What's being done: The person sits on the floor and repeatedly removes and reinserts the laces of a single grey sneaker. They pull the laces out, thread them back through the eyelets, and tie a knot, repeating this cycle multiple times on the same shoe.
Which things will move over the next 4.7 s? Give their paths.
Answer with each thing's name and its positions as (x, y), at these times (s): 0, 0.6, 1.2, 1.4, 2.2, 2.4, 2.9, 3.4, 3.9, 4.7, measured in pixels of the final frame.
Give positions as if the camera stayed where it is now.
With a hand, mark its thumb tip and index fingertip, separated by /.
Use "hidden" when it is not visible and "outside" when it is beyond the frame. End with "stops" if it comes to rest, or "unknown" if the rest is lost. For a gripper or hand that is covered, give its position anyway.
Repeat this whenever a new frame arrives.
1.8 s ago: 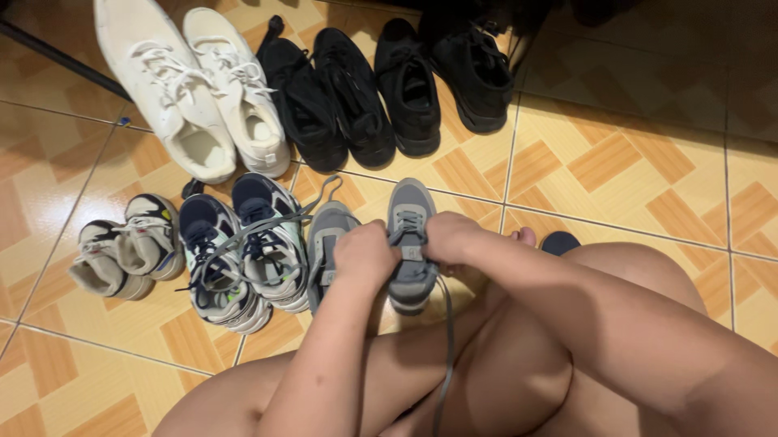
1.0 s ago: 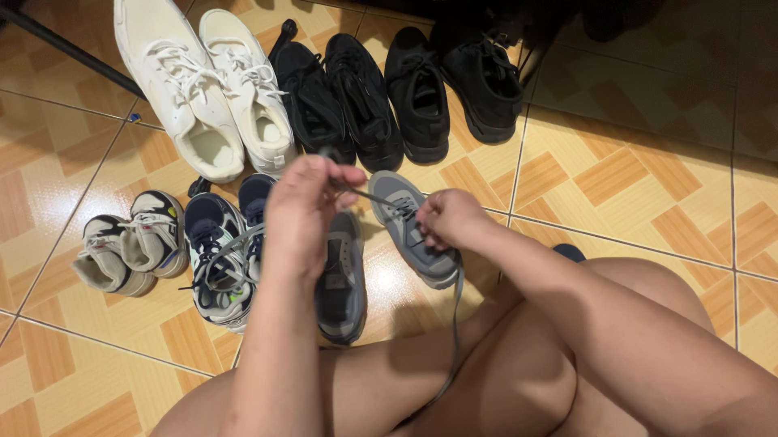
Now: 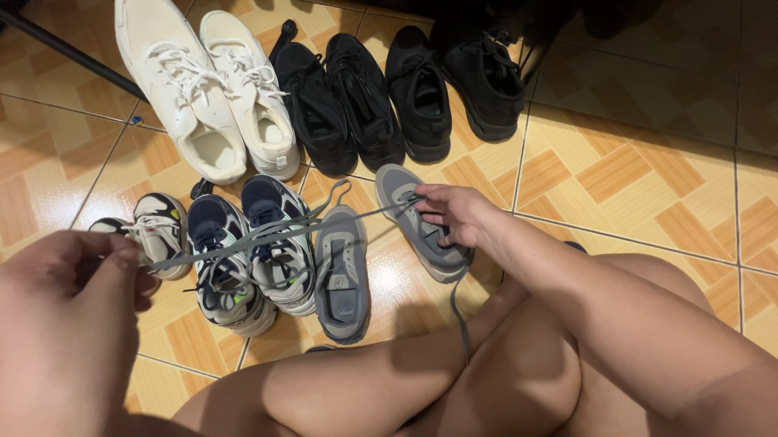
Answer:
grey shoelace: (355, 217) (355, 219) (358, 217) (358, 216) (369, 223) (387, 214) (413, 214) (414, 211) (405, 209) (440, 221)
left hand: (125, 249)/(129, 246) (114, 305)/(90, 299) (134, 264)/(110, 279) (105, 270)/(84, 291) (205, 269)/(222, 268) (337, 253)/(334, 252) (397, 215)/(402, 212) (399, 219)/(406, 215) (422, 237)/(406, 234) (419, 234)/(412, 246)
right hand: (429, 193)/(415, 193) (427, 192)/(416, 199) (427, 199)/(416, 197) (428, 200)/(414, 198) (423, 201)/(413, 197) (433, 212)/(427, 207) (425, 217)/(422, 207) (423, 215)/(420, 206) (424, 219)/(423, 209) (579, 216)/(562, 211)

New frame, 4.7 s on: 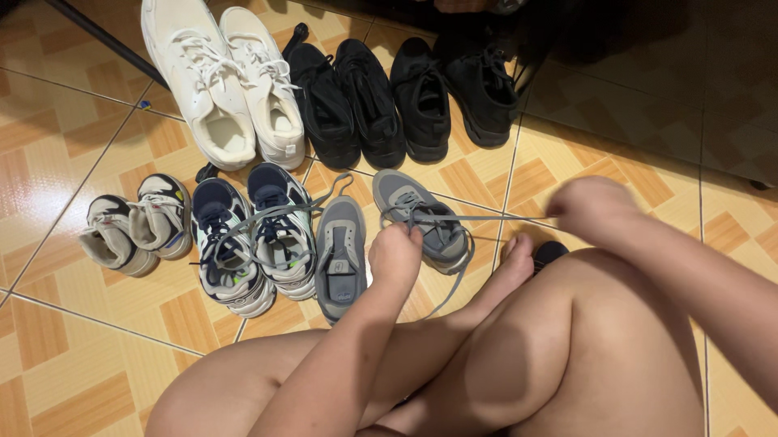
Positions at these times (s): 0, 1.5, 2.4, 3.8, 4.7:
grey shoelace: (438, 218) (421, 213) (417, 206) (420, 211) (421, 214)
left hand: (417, 229)/(409, 241) (412, 224)/(411, 213) (415, 225)/(406, 208) (411, 223)/(405, 212) (413, 220)/(424, 207)
right hand: (566, 221)/(552, 216) (446, 215)/(446, 216) (419, 217)/(419, 213) (441, 214)/(436, 209) (427, 217)/(422, 201)

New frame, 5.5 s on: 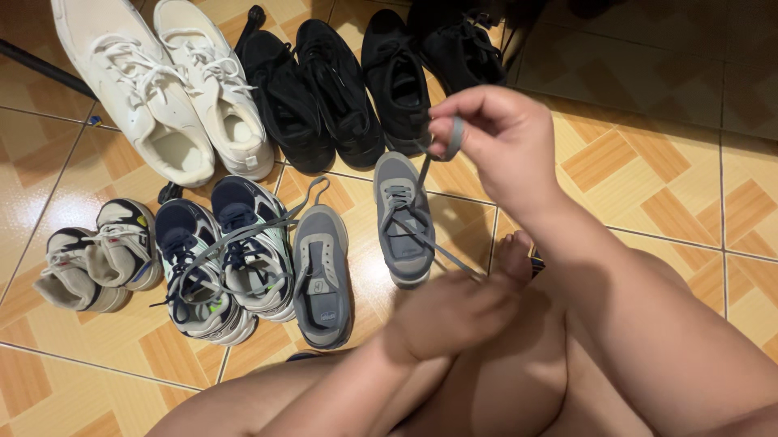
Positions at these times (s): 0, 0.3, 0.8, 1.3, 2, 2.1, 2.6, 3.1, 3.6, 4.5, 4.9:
grey sneaker: (404, 220) (404, 220) (402, 218) (400, 225) (395, 230) (395, 230) (395, 230) (396, 232) (401, 226) (382, 182) (372, 164)
grey shoelace: (410, 218) (405, 217) (409, 220) (408, 220) (399, 217) (401, 217) (397, 221) (394, 220) (399, 214) (390, 178) (389, 169)
left hand: (502, 300)/(513, 296) (487, 296)/(502, 283) (411, 241)/(400, 223) (394, 230)/(394, 222) (303, 226)/(313, 227) (278, 215)/(297, 220) (159, 238)/(194, 265) (383, 224)/(361, 242) (384, 221)/(383, 220) (385, 204)/(371, 193) (382, 200)/(377, 199)
right hand: (434, 122)/(431, 112) (426, 195)/(405, 172) (419, 250)/(444, 251) (434, 215)/(441, 226) (497, 134)/(509, 149) (517, 127)/(525, 140) (533, 176)/(546, 178) (403, 209)/(406, 208) (420, 226)/(412, 211) (419, 188)/(408, 152) (412, 182)/(406, 145)

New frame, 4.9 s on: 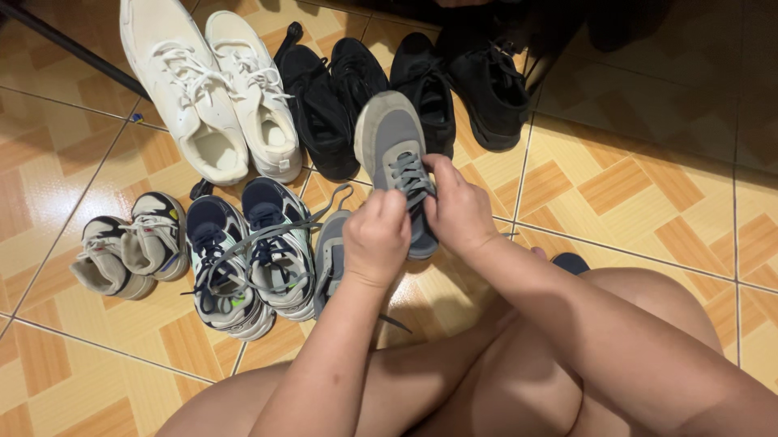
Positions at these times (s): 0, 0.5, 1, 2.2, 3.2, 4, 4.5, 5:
grey sneaker: (397, 172) (400, 180) (412, 224) (413, 228) (419, 227) (420, 227) (430, 224) (437, 228)
grey shoelace: (410, 178) (405, 183) (413, 216) (415, 231) (421, 225) (421, 221) (431, 221) (439, 218)
left hand: (401, 208)/(397, 206) (403, 209)/(387, 202) (420, 251)/(416, 248) (411, 234)/(408, 226) (415, 227)/(411, 237) (422, 227)/(413, 236) (431, 236)/(421, 250) (425, 222)/(417, 229)
right hand: (430, 192)/(427, 157) (432, 193)/(426, 162) (434, 211)/(418, 194) (421, 230)/(412, 226) (432, 237)/(431, 237) (427, 236)/(431, 242) (445, 234)/(447, 236) (468, 216)/(466, 202)

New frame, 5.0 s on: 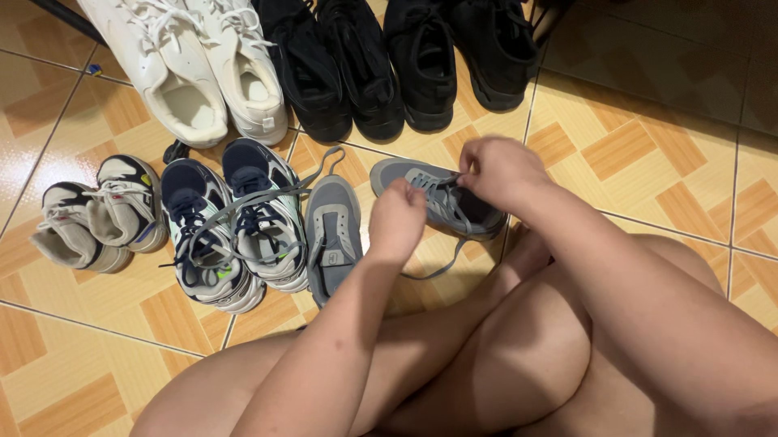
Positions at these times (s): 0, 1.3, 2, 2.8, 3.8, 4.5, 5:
grey sneaker: (438, 199) (407, 167) (409, 206) (410, 207) (413, 211) (408, 212) (411, 204)
grey shoelace: (438, 188) (412, 167) (408, 199) (412, 193) (414, 200) (405, 199) (380, 194)
left hand: (423, 193)/(415, 200) (407, 192)/(378, 190) (400, 244)/(377, 189) (352, 231)/(342, 234) (396, 206)/(386, 201) (373, 215)/(369, 211) (178, 231)/(177, 224)
right hand: (469, 187)/(467, 171) (428, 192)/(439, 160) (443, 233)/(430, 183) (513, 98)/(519, 123) (441, 197)/(441, 179) (423, 201)/(418, 195) (437, 190)/(423, 180)

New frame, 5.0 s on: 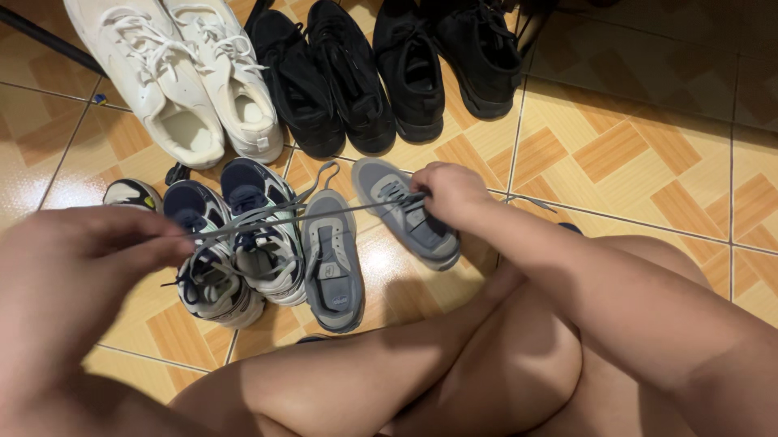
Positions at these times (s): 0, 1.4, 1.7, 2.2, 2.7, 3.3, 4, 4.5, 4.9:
grey sneaker: (405, 214) (417, 202) (417, 201) (417, 200) (416, 200) (421, 198) (419, 197) (428, 194) (436, 189)
grey shoelace: (371, 206) (379, 217) (402, 212) (432, 223) (419, 202) (421, 199) (417, 192) (431, 191) (443, 185)
left hand: (176, 250)/(175, 242) (355, 216)/(328, 221) (410, 270)/(361, 275) (459, 417)/(455, 407) (446, 250)/(451, 241) (428, 213)/(428, 210) (429, 213)/(428, 213) (435, 213)/(429, 217) (445, 226)/(436, 222)
right hand: (430, 199)/(416, 190) (434, 213)/(435, 207) (435, 209)/(435, 203) (434, 207)/(437, 203) (436, 209)/(438, 201) (438, 207)/(439, 201) (440, 196)/(432, 197) (458, 187)/(449, 186) (481, 167)/(477, 166)

